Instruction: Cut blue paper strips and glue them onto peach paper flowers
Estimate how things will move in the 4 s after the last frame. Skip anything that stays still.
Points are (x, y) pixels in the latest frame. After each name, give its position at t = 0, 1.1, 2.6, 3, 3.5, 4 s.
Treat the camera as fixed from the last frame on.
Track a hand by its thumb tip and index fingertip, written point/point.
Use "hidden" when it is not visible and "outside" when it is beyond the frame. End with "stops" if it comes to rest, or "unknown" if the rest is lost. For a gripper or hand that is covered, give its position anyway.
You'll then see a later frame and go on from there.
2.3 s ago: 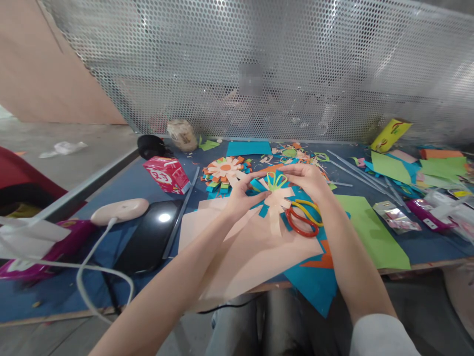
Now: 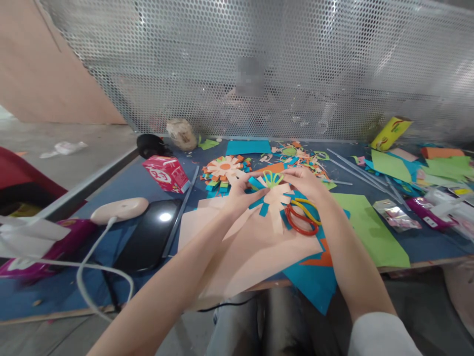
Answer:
peach paper flower with blue strips and green loops: (276, 195) (275, 194) (264, 186) (265, 189) (273, 193) (278, 200)
small blue paper strip: hidden hidden hidden hidden (295, 167) (287, 179)
left hand: (269, 190)/(264, 176) (270, 189)/(264, 177) (256, 182)/(252, 173) (259, 184)/(255, 176) (268, 189)/(266, 180) (275, 195)/(271, 190)
right hand: (279, 177)/(275, 181) (280, 178)/(277, 185) (297, 157)/(295, 154) (286, 190)/(283, 188) (296, 171)/(296, 164) (287, 184)/(290, 177)

